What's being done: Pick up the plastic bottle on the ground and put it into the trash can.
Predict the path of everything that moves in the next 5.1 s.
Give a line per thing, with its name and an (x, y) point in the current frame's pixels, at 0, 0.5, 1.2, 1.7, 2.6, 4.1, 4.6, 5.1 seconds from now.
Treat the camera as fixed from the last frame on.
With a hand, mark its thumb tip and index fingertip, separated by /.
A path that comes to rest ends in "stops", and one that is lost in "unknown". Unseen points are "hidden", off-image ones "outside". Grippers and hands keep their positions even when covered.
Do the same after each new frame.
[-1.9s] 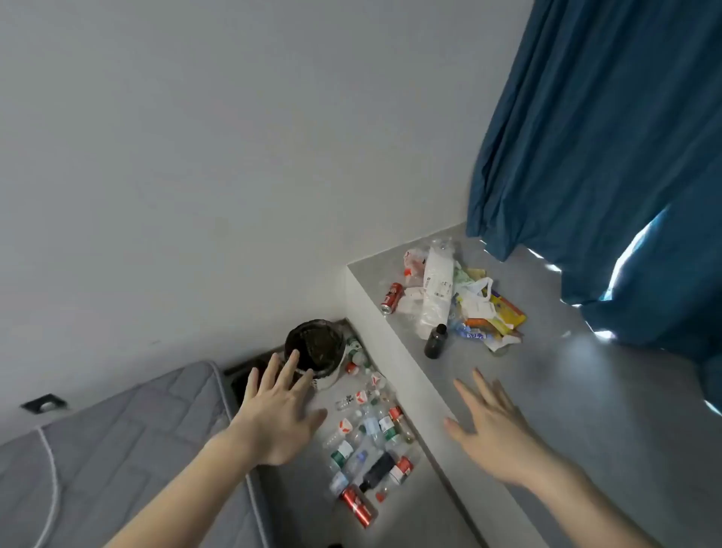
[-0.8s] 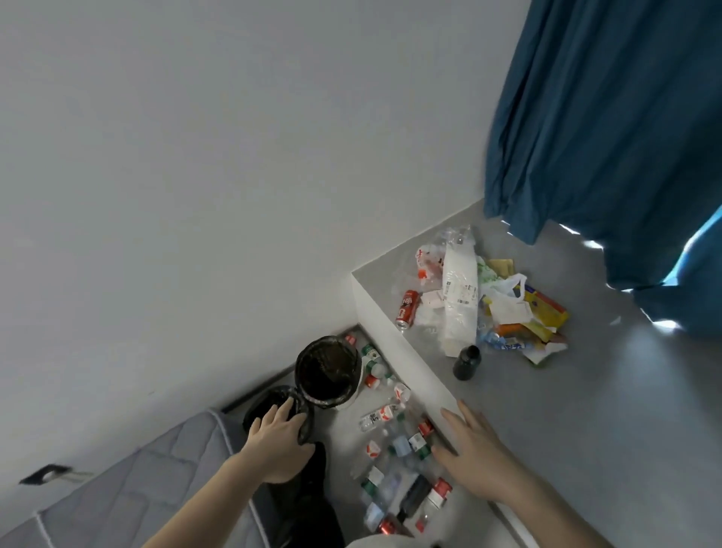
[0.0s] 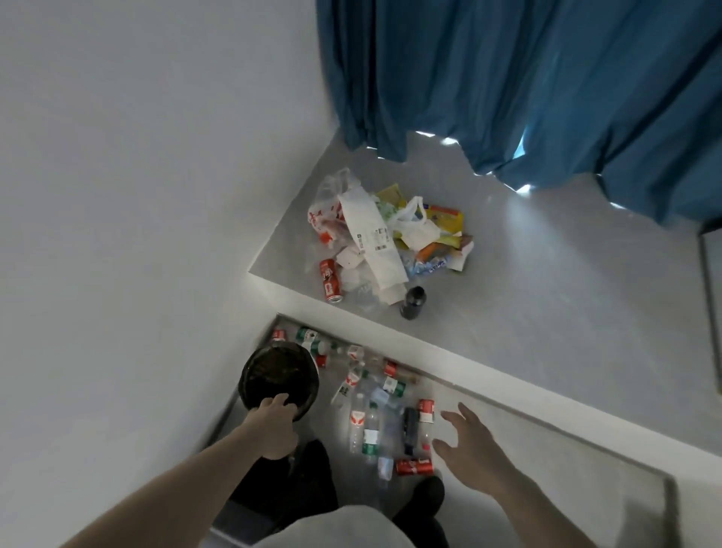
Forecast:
clear white-capped bottle with red and white label: (357, 424) (357, 424) (357, 424) (357, 424) (357, 408) (229, 464) (236, 452) (243, 453)
clear bottle with green cap and green label: (371, 433) (371, 433) (371, 433) (371, 433) (375, 434) (279, 439) (267, 441) (264, 449)
left hand: (296, 427)/(289, 403) (373, 444)/(370, 415) (352, 432)/(352, 414) (368, 429)/(364, 419) (369, 418)/(358, 401) (224, 456)/(216, 460) (226, 456)/(223, 450) (203, 477)/(200, 465)
right hand: (434, 433)/(442, 406) (493, 455)/(495, 421) (440, 469)/(445, 445) (404, 445)/(409, 434) (368, 427)/(380, 413) (271, 449)/(276, 433) (259, 449)/(263, 432) (254, 456)/(259, 440)

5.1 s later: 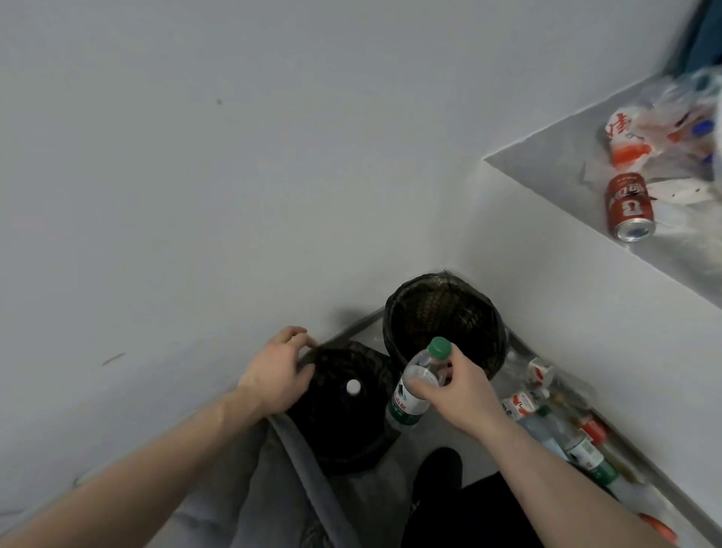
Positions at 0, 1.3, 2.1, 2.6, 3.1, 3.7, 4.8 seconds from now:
clear bottle with green cap and green label: (417, 385) (343, 403) (357, 409) stops
clear bottle with pale blue label: (553, 462) (553, 462) (553, 462) (553, 462) (553, 462) (553, 462) (540, 456)
clear bottle with red cap and red label: (658, 529) (658, 529) (658, 529) (658, 529) (658, 529) (658, 529) outside
left hand: (309, 367)/(313, 349) (277, 389)/(261, 406) (275, 390)/(259, 407) (276, 391)/(278, 374) (486, 370)/(491, 327) outside/(681, 533) (608, 531)/(597, 506)
right hand: (409, 380)/(426, 363) (334, 411)/(348, 390) (366, 407)/(358, 395) (376, 416)/(381, 371) (648, 445)/(651, 397) outside outside

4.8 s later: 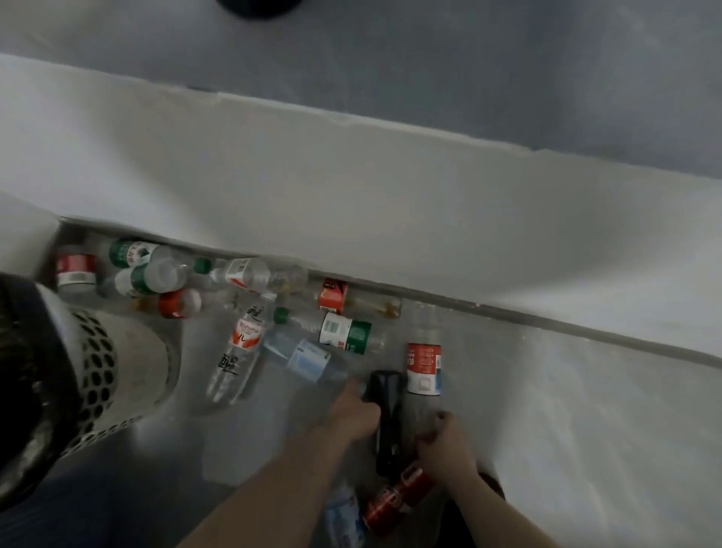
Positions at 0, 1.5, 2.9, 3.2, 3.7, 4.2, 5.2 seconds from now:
clear bottle with pale blue label: (308, 359) outside outside stops
clear bottle with red cap and red label: (424, 379) outside outside outside outside outside outside

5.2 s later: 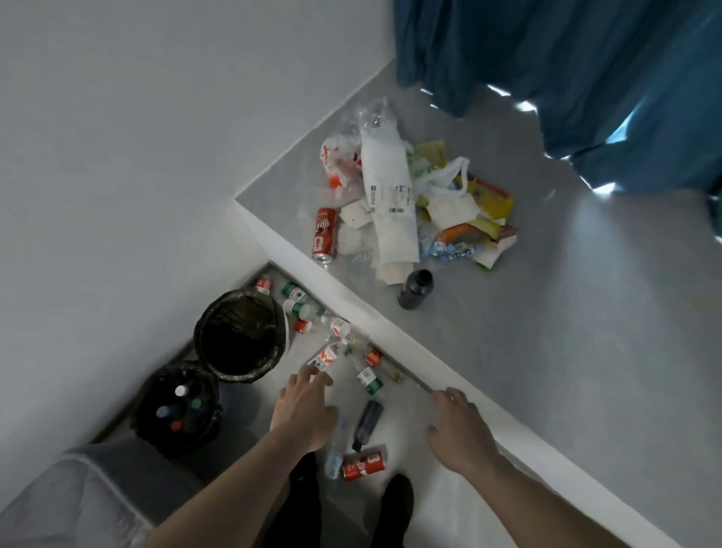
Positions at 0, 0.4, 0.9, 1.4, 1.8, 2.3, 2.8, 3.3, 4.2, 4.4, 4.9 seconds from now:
dark bottle with black cap: (415, 289) (415, 289) (415, 289) (415, 289) (412, 287) (431, 300) (418, 312) (400, 367) (203, 446) (165, 420) (169, 408)
red soda can: (325, 236) (325, 236) (325, 236) (325, 236) (325, 236) (326, 229) (314, 232) (257, 326) outside (4, 455) (83, 421)
left hand: (333, 403)/(333, 376) (303, 388)/(306, 353) (331, 304)/(330, 279) (333, 250)/(332, 238) (353, 235)/(362, 220) (342, 245)/(338, 237) (318, 252)/(328, 249) (244, 349)/(219, 332) (6, 541)/outside (16, 490)/outside (100, 426)/(75, 427)
right hand: (431, 423)/(433, 395) (430, 423)/(444, 385) (457, 353)/(472, 316) (445, 284)/(449, 252) (410, 282)/(418, 260) (426, 288)/(437, 277) (410, 301)/(427, 288) (392, 376)/(403, 349) (172, 476)/(202, 419) (137, 441)/(169, 404) (157, 422)/(169, 400)

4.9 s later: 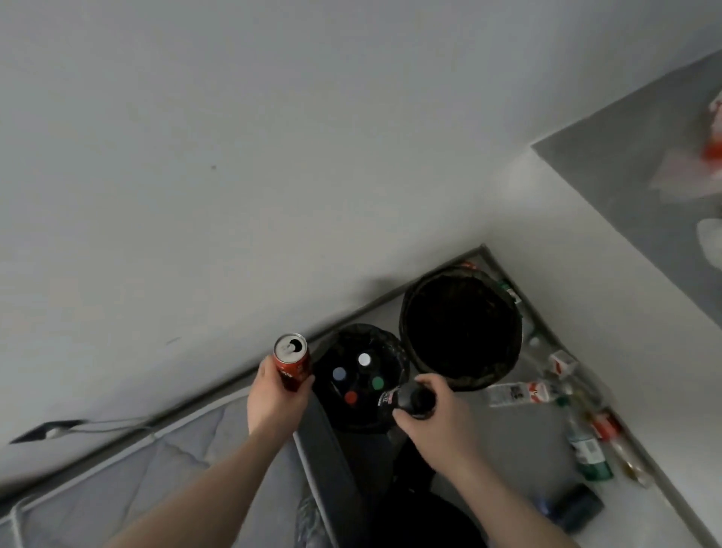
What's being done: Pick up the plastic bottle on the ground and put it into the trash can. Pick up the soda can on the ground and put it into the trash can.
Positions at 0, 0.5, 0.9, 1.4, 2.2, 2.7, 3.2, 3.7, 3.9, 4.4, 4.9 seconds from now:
dark bottle with black cap: (407, 400) (370, 391) (358, 403) (359, 395) (328, 417) (328, 417) hidden hidden hidden hidden hidden
red soda can: (292, 360) (311, 340) (323, 345) (327, 347) (340, 353) (372, 353) (383, 373) (382, 381) (385, 373) stops
left hand: (313, 378)/(289, 366) (322, 375)/(297, 363) (322, 377)/(301, 363) (323, 374)/(303, 358) (320, 384)/(311, 351) (310, 387)/(309, 349) (309, 389)/(313, 355) (312, 389)/(316, 361) (311, 391)/(316, 364) (444, 420)/(459, 383) (580, 529)/(599, 491)
right hand: (395, 416)/(410, 390) (359, 402)/(375, 381) (353, 412)/(367, 384) (358, 404)/(367, 377) (332, 385)/(336, 341) (361, 360)/(372, 342) (366, 384)/(377, 366) (379, 391)/(386, 366) (386, 399)/(394, 369) (594, 545)/(623, 508) outside

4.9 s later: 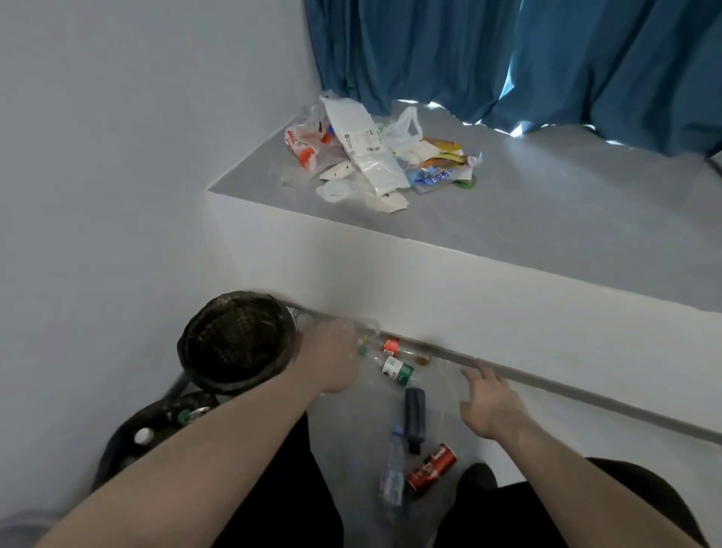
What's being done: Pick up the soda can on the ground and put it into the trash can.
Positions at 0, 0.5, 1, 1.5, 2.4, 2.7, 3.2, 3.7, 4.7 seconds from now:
clear white-capped bottle with red and white label: (336, 366) (336, 366) (336, 366) (339, 371) (347, 413) (353, 432) (353, 445) (372, 386) (182, 348)
clear bottle with blue cap and blue label: (394, 475) (394, 475) (394, 475) (388, 480) (396, 461) (400, 459) (407, 455) (428, 402) (268, 318)
left hand: (355, 358)/(355, 334) (373, 387)/(368, 374) (352, 376)/(349, 366) (343, 394)/(331, 384) (353, 400)/(360, 388) (366, 415)/(366, 401) (364, 405)/(360, 397) (381, 368)/(367, 361) (169, 294)/(145, 287)
right hand: (465, 402)/(466, 367) (438, 424)/(438, 411) (401, 430)/(403, 418) (387, 447)/(385, 436) (384, 427)/(389, 417) (388, 424)/(392, 413) (399, 415)/(403, 405) (418, 369)/(423, 357) (262, 304)/(273, 261)

